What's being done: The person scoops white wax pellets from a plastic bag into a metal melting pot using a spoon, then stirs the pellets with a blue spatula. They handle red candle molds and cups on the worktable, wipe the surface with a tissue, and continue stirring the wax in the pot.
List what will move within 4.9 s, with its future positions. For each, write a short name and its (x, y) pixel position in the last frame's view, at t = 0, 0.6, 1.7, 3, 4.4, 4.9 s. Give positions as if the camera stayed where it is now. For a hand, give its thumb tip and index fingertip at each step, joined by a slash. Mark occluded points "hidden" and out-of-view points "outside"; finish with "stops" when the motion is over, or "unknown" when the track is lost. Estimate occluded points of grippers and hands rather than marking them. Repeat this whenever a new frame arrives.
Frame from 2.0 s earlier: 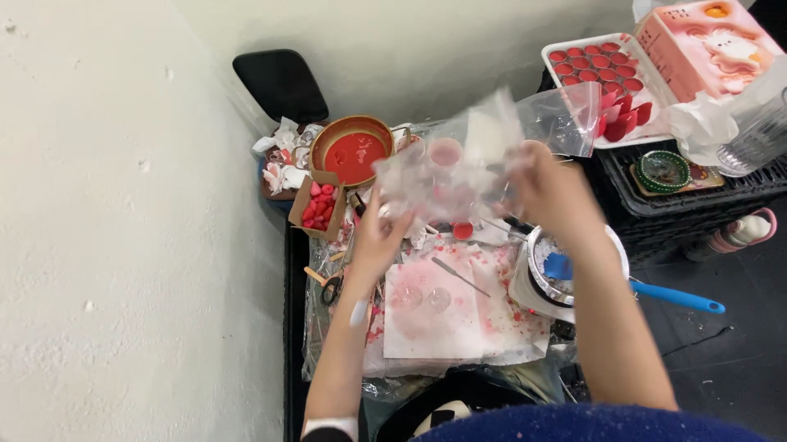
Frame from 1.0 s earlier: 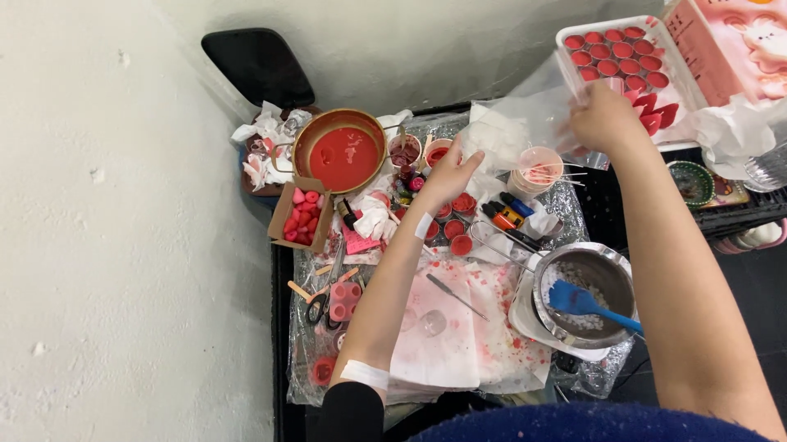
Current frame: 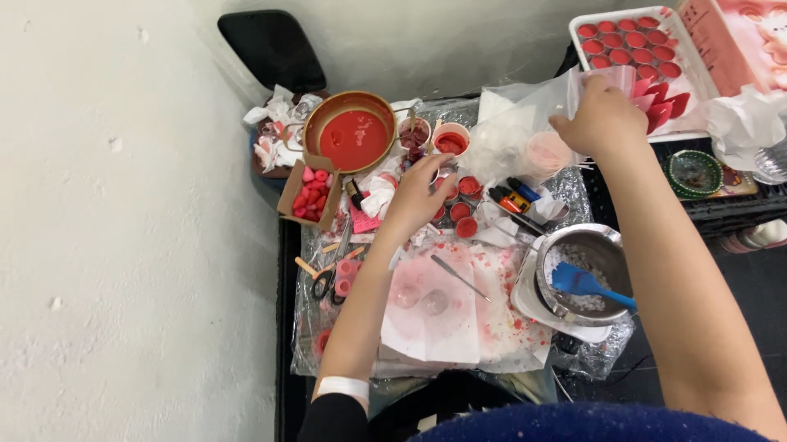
crumpled white tissue: (379, 196) (379, 196) (379, 196) (380, 174) (421, 293) (439, 287)
small clear plastic cup: (434, 302) hidden (439, 280) (433, 283) hidden hidden
left hand: (455, 177)/(450, 155) (421, 303)/(404, 269) (414, 293)/(409, 288) (382, 191)/(374, 176) (422, 296)/(410, 268) (426, 295)/(417, 267)
right hand: (552, 125)/(593, 83) (427, 291)/(426, 265) (432, 288)/(433, 261) (437, 273)/(437, 267) (424, 301)/(412, 282) (439, 282)/(430, 281)

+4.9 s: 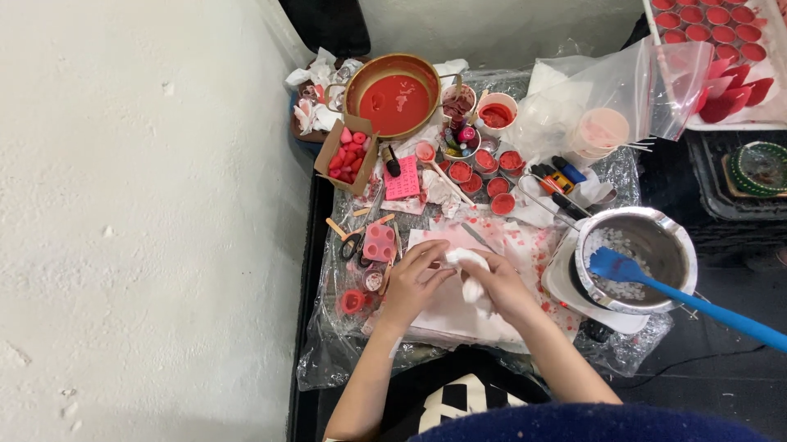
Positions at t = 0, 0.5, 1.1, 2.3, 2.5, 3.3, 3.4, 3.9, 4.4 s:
crumpled white tissue: (467, 268) (460, 269) (487, 260) (464, 260) (466, 266) (491, 257) (491, 257) (472, 262) (468, 262)
left hand: (454, 273)/(447, 243) (446, 272)/(441, 245) (446, 268)/(424, 236) (454, 274)/(451, 245) stops
right hand: (466, 264)/(457, 262) (448, 270)/(445, 266) (479, 250)/(484, 244) (460, 273)/(459, 250) (455, 270)/(461, 256) (490, 255)/(489, 243) (489, 255)/(493, 244) (463, 278)/(467, 247) (471, 279)/(464, 255)

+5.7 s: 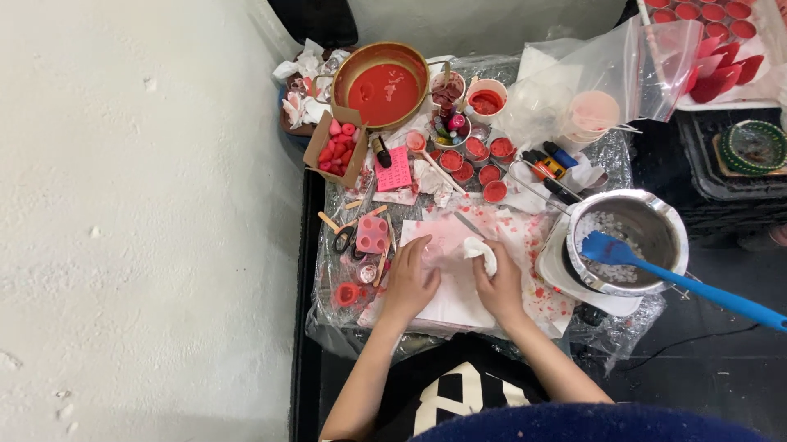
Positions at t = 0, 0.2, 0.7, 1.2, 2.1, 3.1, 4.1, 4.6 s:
crumpled white tissue: (481, 253) (487, 257) (405, 202) (406, 150) (408, 139) stops
small round red mold: (347, 293) (347, 293) (347, 293) (347, 293) hidden (334, 282) stops
left hand: (436, 269)/(426, 237) (440, 276)/(423, 240) (405, 220)/(406, 199) (419, 176)/(408, 148) (365, 261)/(359, 237) (350, 291)/(327, 262) (465, 239)/(455, 205) (533, 222)/(531, 196)
right hand: (476, 255)/(480, 246) (482, 260)/(485, 253) (438, 224)/(442, 194) (446, 246)/(455, 208) (454, 252)/(455, 220) (448, 255)/(450, 224) (469, 262)/(465, 249) (768, 303)/outside

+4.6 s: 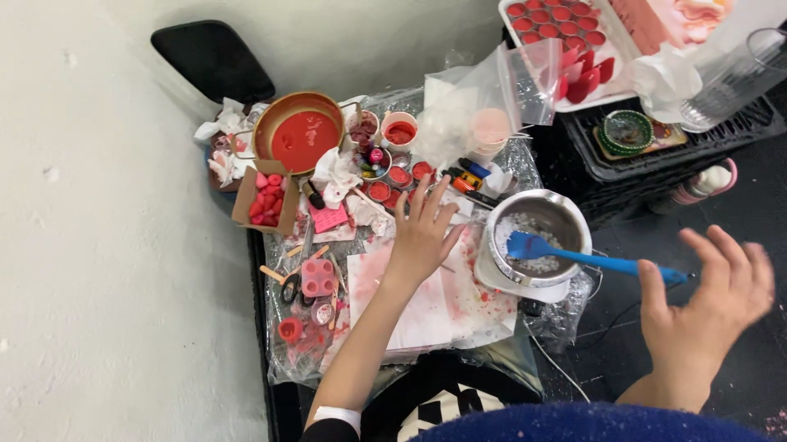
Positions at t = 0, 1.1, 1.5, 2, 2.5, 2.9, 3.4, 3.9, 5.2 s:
blue silicone spatula: (590, 260) (583, 258) (594, 248) (576, 228) (588, 215) (593, 243) (600, 246) (580, 244) (591, 254)
left hand: (462, 229)/(455, 205) (479, 274)/(473, 246) (480, 276)/(474, 247) (477, 274)/(474, 242) (477, 274)/(475, 242) (478, 279)/(477, 247) (478, 278)/(476, 244) (477, 278)/(476, 247) (485, 281)/(483, 249)
right hand: (653, 262)/(681, 240) (626, 239)/(606, 262) (634, 221)/(612, 251) (586, 222)/(600, 214) (591, 198)/(606, 194) (621, 223)/(614, 228) (610, 219)/(599, 239) (582, 228)/(582, 237) (591, 240)/(588, 245)

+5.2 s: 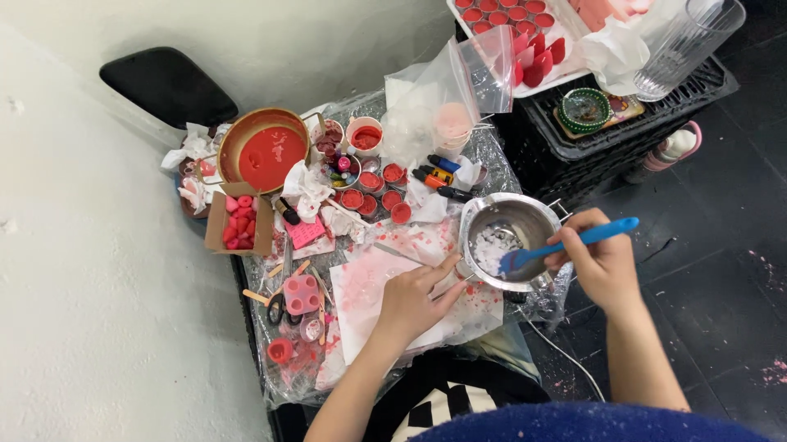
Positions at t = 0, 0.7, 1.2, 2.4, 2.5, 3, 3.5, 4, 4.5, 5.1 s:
blue silicone spatula: (566, 244) (568, 239) (561, 231) (542, 241) (532, 252) (557, 235) (551, 236) (545, 246) (565, 248) (582, 237)
right hand: (562, 233)/(560, 237) (574, 227)/(577, 224) (566, 221)/(567, 219) (535, 237)/(531, 240) (525, 247)/(523, 251) (562, 232)/(547, 235) (557, 229)/(541, 237) (539, 241)/(536, 242) (556, 244)/(547, 256) (578, 218)/(562, 240)

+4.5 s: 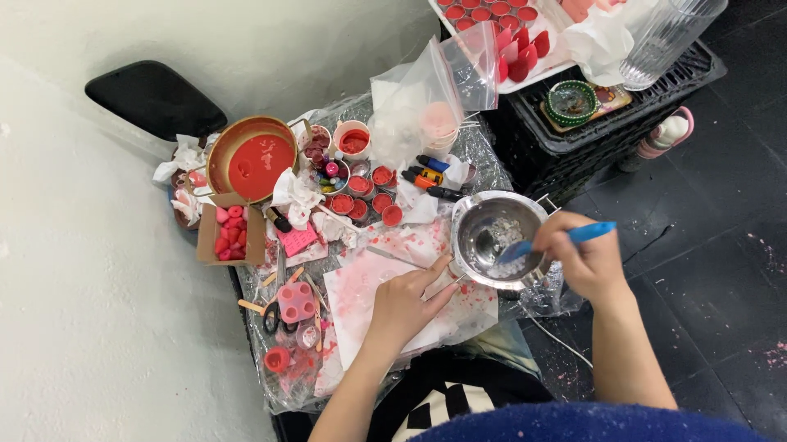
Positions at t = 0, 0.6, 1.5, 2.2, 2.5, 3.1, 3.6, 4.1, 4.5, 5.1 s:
blue silicone spatula: (553, 242) (569, 230) (545, 226) (552, 220) (571, 238) (578, 228) (562, 224) (513, 221) (540, 213) (573, 234)
right hand: (543, 239)/(536, 251) (564, 211)/(550, 234) (552, 202)/(539, 219) (542, 231)/(547, 216) (557, 222)/(567, 231) (570, 213)/(563, 224) (548, 227)/(559, 218) (509, 223)/(505, 218) (531, 218)/(532, 208) (557, 221)/(571, 224)

